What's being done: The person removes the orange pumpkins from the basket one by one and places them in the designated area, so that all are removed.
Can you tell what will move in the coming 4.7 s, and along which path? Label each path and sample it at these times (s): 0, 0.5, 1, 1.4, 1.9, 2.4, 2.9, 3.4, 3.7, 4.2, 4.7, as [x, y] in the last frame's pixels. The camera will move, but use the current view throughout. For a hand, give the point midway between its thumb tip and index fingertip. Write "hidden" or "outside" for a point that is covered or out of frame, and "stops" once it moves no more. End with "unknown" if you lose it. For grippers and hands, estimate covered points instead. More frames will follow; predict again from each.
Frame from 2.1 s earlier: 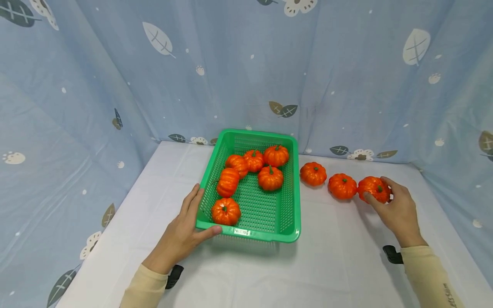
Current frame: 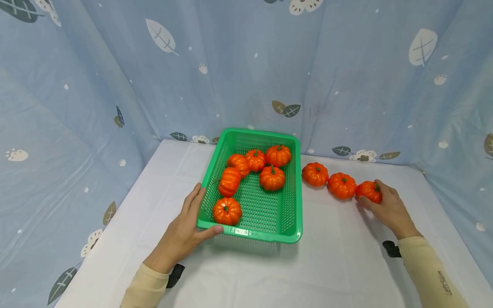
right hand: [371, 189] [372, 190] [369, 177] [343, 169] [295, 168] [278, 162] [273, 153] stops

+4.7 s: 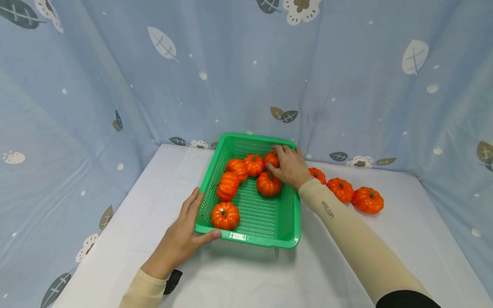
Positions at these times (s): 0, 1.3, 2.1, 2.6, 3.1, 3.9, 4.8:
small orange pumpkin: [273, 160] [274, 152] [279, 159] [285, 166] [297, 172] [367, 176] [402, 195]
right hand: [268, 155] [268, 152] [275, 159] [285, 163] [299, 169] [374, 173] [411, 190]

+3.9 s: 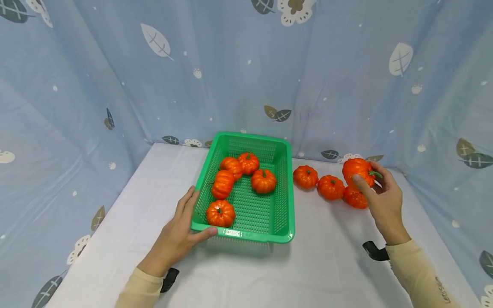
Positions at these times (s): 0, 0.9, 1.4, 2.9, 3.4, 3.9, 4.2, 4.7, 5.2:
small orange pumpkin: [358, 173] [389, 190] [389, 201] [386, 206] stops
right hand: [364, 170] [398, 186] [395, 196] [394, 201] [397, 200] [391, 191] [385, 186] [367, 176] [320, 180]

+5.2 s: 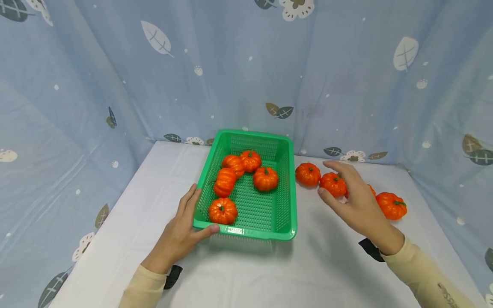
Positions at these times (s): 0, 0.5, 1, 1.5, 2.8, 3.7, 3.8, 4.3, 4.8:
small orange pumpkin: [265, 179] [265, 179] [265, 179] [265, 178] [261, 182] [260, 185] [260, 185] [257, 171] [286, 170]
right hand: [322, 178] [284, 182] [272, 178] [261, 179] [256, 185] [254, 190] [254, 189] [252, 172] [287, 169]

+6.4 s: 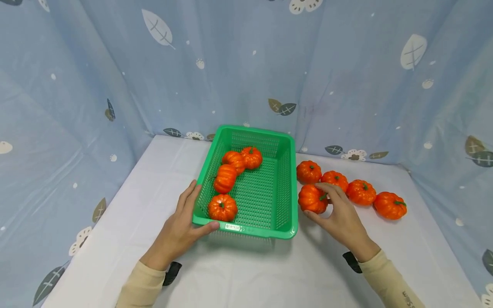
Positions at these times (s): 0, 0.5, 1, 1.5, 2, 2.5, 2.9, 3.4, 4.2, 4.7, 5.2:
small orange pumpkin: [313, 198] [313, 200] [312, 203] [311, 201] [309, 201] [308, 201] [306, 200] [307, 200] [301, 206] stops
right hand: [310, 201] [310, 203] [309, 205] [307, 203] [305, 201] [301, 201] [301, 197] [302, 197] [286, 169] [256, 141] [252, 147]

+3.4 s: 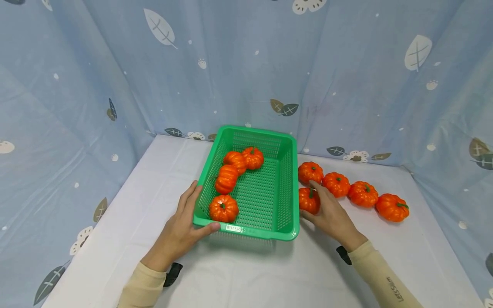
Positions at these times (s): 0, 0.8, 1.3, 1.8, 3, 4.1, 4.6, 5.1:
small orange pumpkin: [253, 158] [253, 158] [253, 158] [253, 158] [254, 164] [256, 165] [257, 158] [256, 148]
right hand: [304, 199] [288, 170] [258, 142] [254, 147] [251, 161] [253, 162] [254, 155] [253, 144]

